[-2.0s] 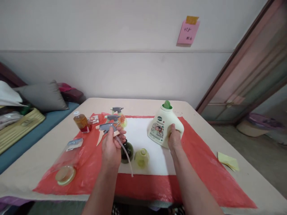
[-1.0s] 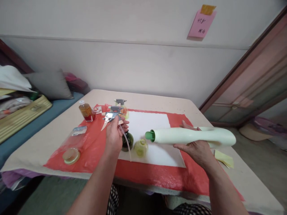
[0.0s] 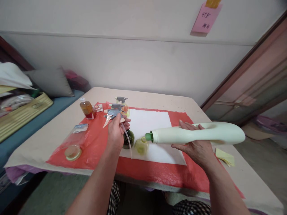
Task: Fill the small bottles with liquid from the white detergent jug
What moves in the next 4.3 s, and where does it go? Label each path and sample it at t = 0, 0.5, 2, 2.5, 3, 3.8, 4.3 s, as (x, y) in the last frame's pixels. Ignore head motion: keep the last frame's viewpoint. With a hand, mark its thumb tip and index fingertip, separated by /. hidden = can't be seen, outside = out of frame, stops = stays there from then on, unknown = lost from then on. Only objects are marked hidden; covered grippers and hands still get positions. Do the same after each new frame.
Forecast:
white detergent jug: (197, 134) (198, 133) (203, 133) stops

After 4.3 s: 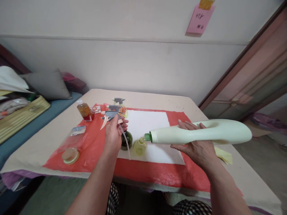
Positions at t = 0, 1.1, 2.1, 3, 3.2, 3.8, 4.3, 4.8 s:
white detergent jug: (200, 133) (200, 133) (182, 132) (150, 117) stops
grey spray trigger head with tube: (111, 115) (111, 114) (110, 115) (105, 115) (106, 115) (109, 115) (116, 116) (136, 121)
left hand: (117, 114)/(122, 118) (117, 114)/(122, 118) (116, 113)/(121, 117) (110, 113)/(117, 117) (112, 113)/(117, 116) (115, 113)/(120, 117) (122, 113)/(124, 114) (142, 124)/(140, 121)
right hand: (172, 144)/(179, 120) (172, 144)/(179, 121) (173, 135)/(177, 121) (157, 115)/(153, 115) unknown

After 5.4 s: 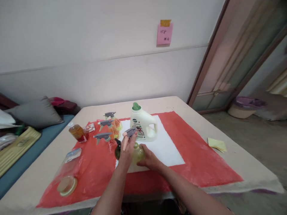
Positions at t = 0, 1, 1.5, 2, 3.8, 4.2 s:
grey spray trigger head with tube: (130, 133) (112, 131) (118, 131) (121, 131) (121, 129) (113, 130)
clear yellow spray bottle: (138, 154) (141, 145) (143, 144) (143, 145) (141, 153) (135, 146)
left hand: (135, 133)/(135, 132) (118, 128)/(121, 128) (125, 129)/(127, 128) (126, 129)/(128, 129) (127, 132)/(132, 132) (120, 129)/(126, 130)
right hand: (138, 164)/(139, 147) (141, 152)/(143, 136) (141, 152)/(144, 136) (142, 152)/(146, 136) (146, 142)/(132, 156) (137, 157)/(142, 140)

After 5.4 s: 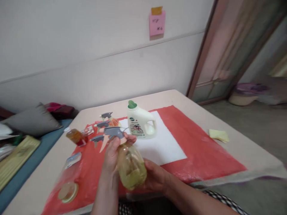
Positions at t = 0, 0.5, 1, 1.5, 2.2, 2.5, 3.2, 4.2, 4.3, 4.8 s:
grey spray trigger head with tube: (113, 133) (140, 134) (154, 114) (162, 101) stops
clear yellow spray bottle: (131, 165) (150, 157) (158, 128) (162, 111) stops
dark green round bottle: hidden (121, 151) (121, 151) (121, 151) (121, 153) (133, 148) (133, 148) (136, 148) (136, 148) (135, 151)
black pump head with tube: hidden (116, 144) (116, 144) (116, 144) (117, 142) (118, 139) (114, 136) (127, 137) (127, 137) (125, 136)
left hand: (118, 136)/(124, 137) (148, 142)/(143, 132) (113, 132)/(112, 131) (100, 133)/(100, 132) (119, 142)/(121, 139) (122, 136)/(121, 129) (121, 132)/(114, 128) (129, 138)/(128, 131) (131, 139)/(128, 131) (131, 135)/(123, 126)
right hand: (143, 164)/(127, 164) (151, 165)/(145, 141) unknown

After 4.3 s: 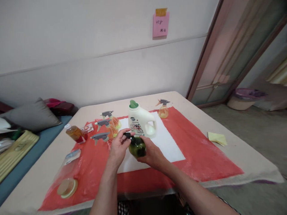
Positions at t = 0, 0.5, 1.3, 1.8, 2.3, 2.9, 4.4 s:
white detergent jug: (141, 121) (141, 121) (141, 121) (141, 121) (141, 121) (141, 121) (172, 128)
black pump head with tube: (128, 136) (126, 134) (128, 136) (128, 139) (99, 137) (94, 138) (99, 138)
left hand: (132, 138)/(130, 130) (132, 134)/(124, 125) (136, 140)/(131, 131) (134, 140)/(132, 135) (102, 131)/(98, 132) (95, 133)/(93, 134) (96, 132)/(99, 135)
right hand: (139, 160)/(138, 137) (134, 161)/(136, 138) (139, 167)/(136, 141) (138, 165)/(136, 139) (139, 158)/(140, 138) (136, 144)/(140, 133) (159, 134)/(162, 118)

